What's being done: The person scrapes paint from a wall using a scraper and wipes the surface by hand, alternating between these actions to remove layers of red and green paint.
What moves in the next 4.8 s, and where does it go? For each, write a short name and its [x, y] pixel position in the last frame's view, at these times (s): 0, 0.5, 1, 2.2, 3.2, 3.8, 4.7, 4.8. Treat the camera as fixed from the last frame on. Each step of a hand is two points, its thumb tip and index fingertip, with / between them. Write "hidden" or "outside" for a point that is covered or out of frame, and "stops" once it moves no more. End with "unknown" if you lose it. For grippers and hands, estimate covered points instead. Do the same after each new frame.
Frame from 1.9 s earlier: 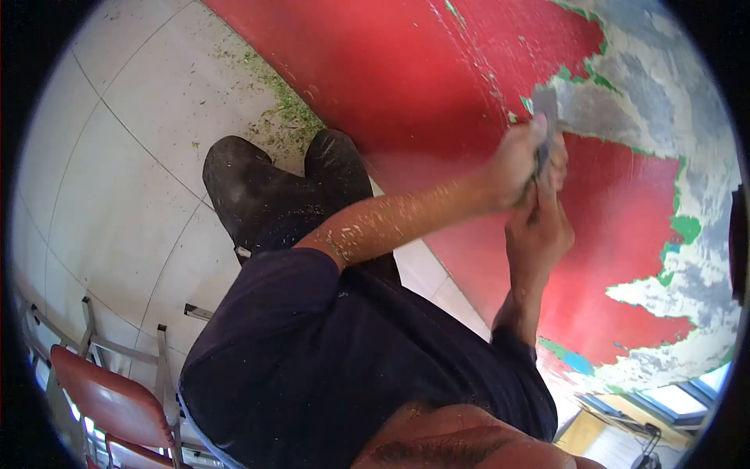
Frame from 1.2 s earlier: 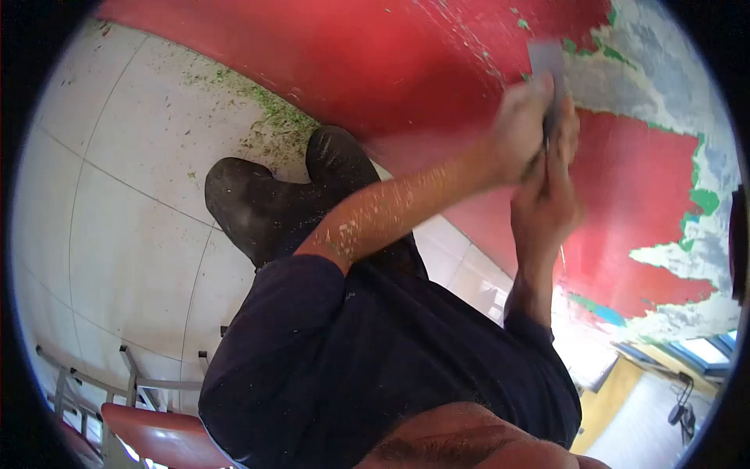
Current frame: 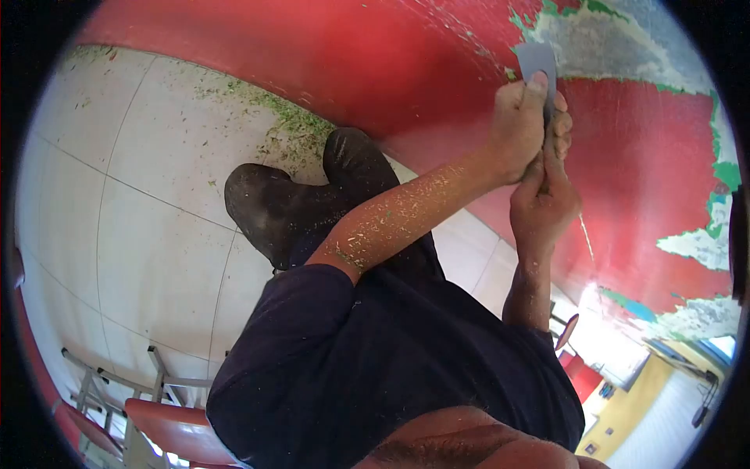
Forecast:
metal paint scraper with wooden handle: [548, 103] [546, 102] [542, 99] [538, 77] [519, 76] [544, 92] [557, 44] [544, 71]
left hand: [537, 72]/[560, 105] [534, 63]/[556, 98] [527, 66]/[550, 102] [538, 40]/[553, 88] [522, 53]/[530, 103] [544, 45]/[559, 95] [551, 12]/[560, 73] [545, 19]/[554, 78]
right hand: [540, 163]/[544, 132] [533, 150]/[540, 118] [525, 144]/[533, 112] [518, 127]/[532, 104] [498, 125]/[513, 105] [503, 147]/[517, 121] [524, 117]/[529, 93] [515, 125]/[522, 100]

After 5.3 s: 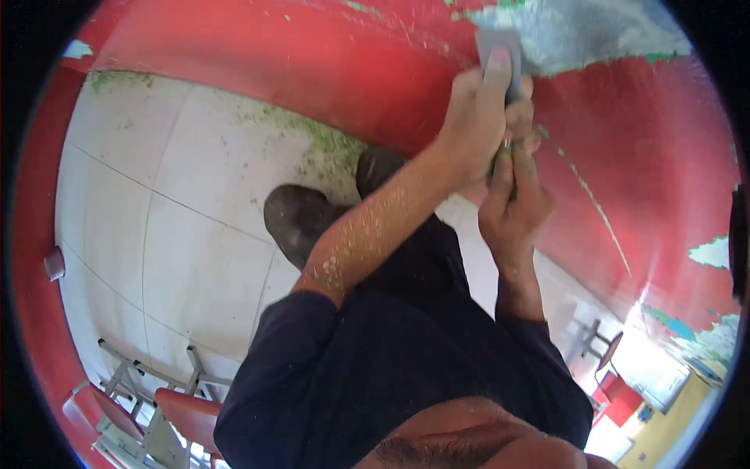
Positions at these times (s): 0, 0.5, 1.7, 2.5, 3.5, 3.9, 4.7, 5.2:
metal paint scraper with wooden handle: [512, 91] [497, 82] [506, 81] [506, 65] [505, 57] [523, 32] [596, 151] [522, 88]
left hand: [493, 44]/[526, 88] [479, 29]/[512, 76] [490, 29]/[521, 78] [483, 28]/[516, 73] [494, 25]/[517, 78] outside/[531, 53] [355, 12]/[370, 21] [499, 44]/[548, 79]
right hand: [505, 150]/[510, 122] [491, 140]/[497, 114] [497, 144]/[505, 118] [497, 143]/[505, 115] [506, 112]/[507, 79] [513, 121]/[516, 92] [584, 186]/[585, 149] [516, 138]/[532, 101]

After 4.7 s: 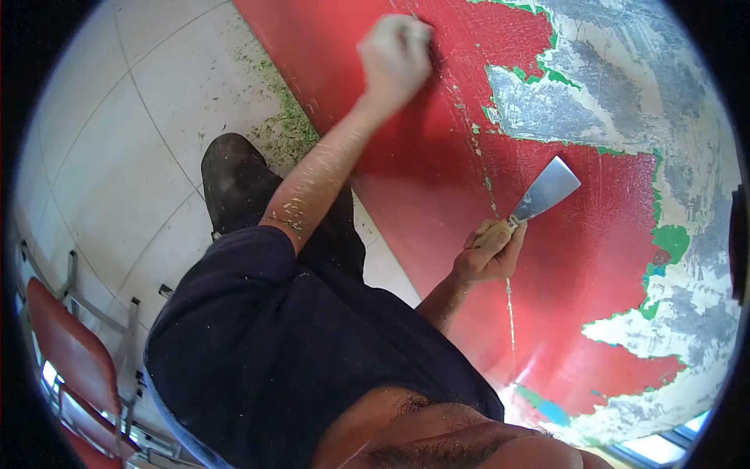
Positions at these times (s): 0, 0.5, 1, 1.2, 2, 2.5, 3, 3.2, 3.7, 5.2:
metal paint scraper with wooden handle: [527, 209] [495, 139] [488, 121] [483, 110] [494, 117] [501, 118] [512, 115] [491, 133] [499, 131] [504, 116]
left hand: [422, 29]/[423, 41] [498, 103]/[517, 141] [490, 91]/[500, 124] [487, 71]/[495, 112] [493, 96]/[497, 131] [507, 90]/[504, 130] [514, 85]/[515, 130] [500, 101]/[495, 143] [503, 99]/[503, 139] [517, 86]/[510, 132]
right hand: [509, 230]/[519, 206] [471, 172]/[496, 152] [467, 162]/[479, 140] [463, 153]/[474, 133] [457, 163]/[475, 142] [472, 158]/[490, 134] [473, 166]/[487, 144] [469, 167]/[486, 145] [464, 171]/[479, 150] [476, 160]/[489, 141]

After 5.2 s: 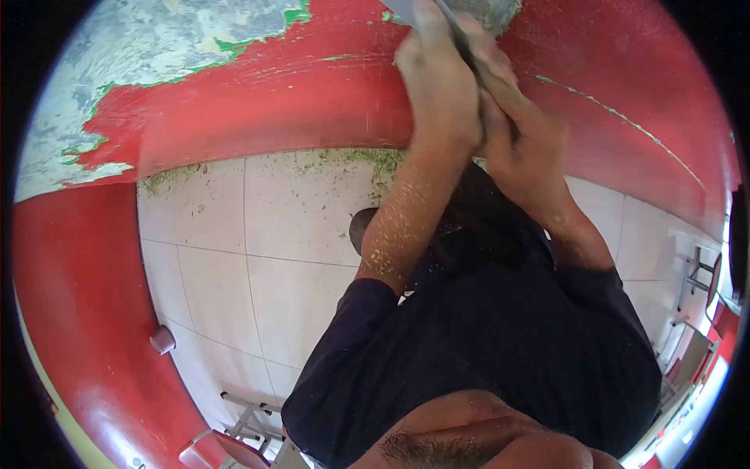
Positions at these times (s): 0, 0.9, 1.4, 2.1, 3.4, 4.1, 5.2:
metal paint scraper with wooden handle: [462, 45] [480, 46] [478, 30] [481, 22] [515, 13] [500, 18] [494, 36]
left hand: [427, 12]/[485, 48] [437, 9]/[497, 56] outside/[495, 28] outside/[496, 25] outside/[539, 26] outside/[522, 24] [450, 1]/[511, 32]
right hand: [497, 107]/[484, 78] [501, 107]/[489, 74] [507, 106]/[492, 68] [509, 106]/[497, 70] [535, 104]/[528, 63] [527, 109]/[514, 62] [519, 109]/[504, 67]

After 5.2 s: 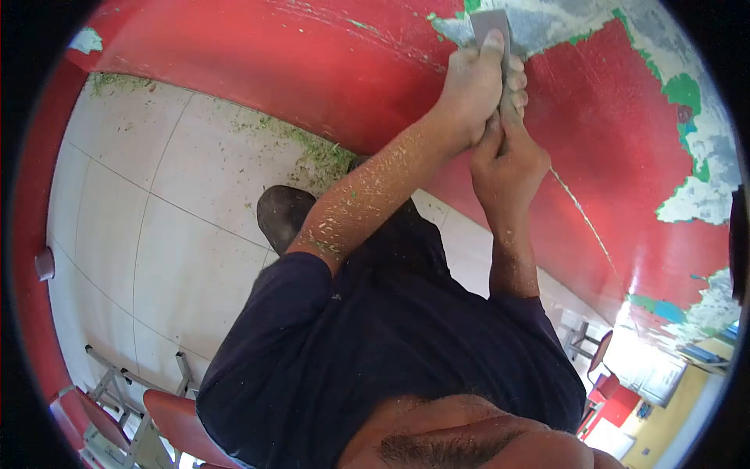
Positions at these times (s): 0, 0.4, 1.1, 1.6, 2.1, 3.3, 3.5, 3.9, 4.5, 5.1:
metal paint scraper with wooden handle: [504, 66] [499, 68] [502, 74] [493, 62] [497, 43] [489, 58] [488, 68] [476, 42] [496, 61] [504, 59]
left hand: [489, 32]/[516, 69] [485, 41]/[508, 76] [486, 29]/[511, 74] [478, 28]/[507, 73] [477, 15]/[502, 68] [474, 38]/[497, 82] [471, 39]/[496, 81] [460, 27]/[484, 71] [484, 25]/[507, 74] [491, 25]/[509, 71]
right hand: [494, 118]/[500, 86] [490, 119]/[493, 90] [489, 121]/[494, 97] [491, 120]/[493, 98] [491, 116]/[493, 91] [482, 119]/[483, 95] [481, 128]/[480, 102] [478, 120]/[477, 95] [492, 119]/[494, 94] [492, 112]/[495, 87]

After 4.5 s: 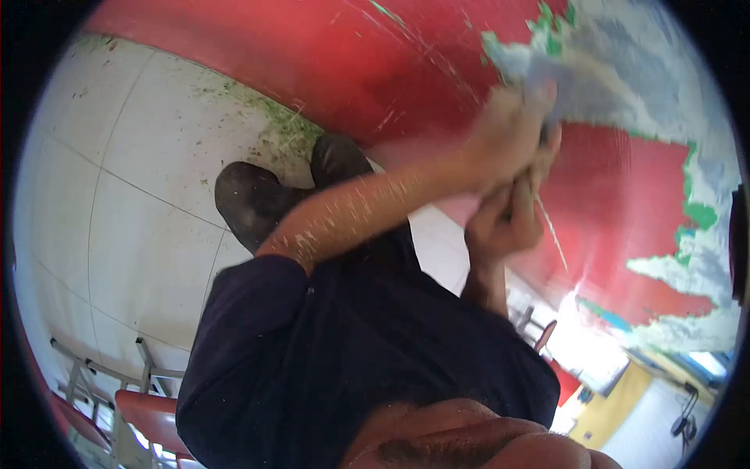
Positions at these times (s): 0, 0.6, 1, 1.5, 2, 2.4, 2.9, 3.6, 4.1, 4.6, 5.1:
metal paint scraper with wooden handle: [545, 117] [556, 121] [562, 122] [556, 106] [551, 94] [536, 114] [599, 190] [567, 206] [571, 205] [573, 195] [572, 197]
left hand: [552, 76]/[553, 139] [561, 80]/[558, 139] [563, 84]/[563, 148] [552, 73]/[553, 141] [551, 40]/[561, 107] [527, 52]/[540, 117] [536, 20]/outside [476, 34]/[464, 31] [495, 117]/[498, 97] [503, 96]/[499, 89] [408, 76]/[403, 82]
right hand: [516, 175]/[525, 148] [520, 171]/[532, 143] [524, 183]/[533, 155] [515, 177]/[527, 151] [513, 161]/[524, 144] [502, 177]/[521, 152] [573, 218]/[596, 201] [547, 215]/[567, 218] [548, 212]/[566, 214] [548, 206]/[567, 202] [549, 214]/[569, 202]

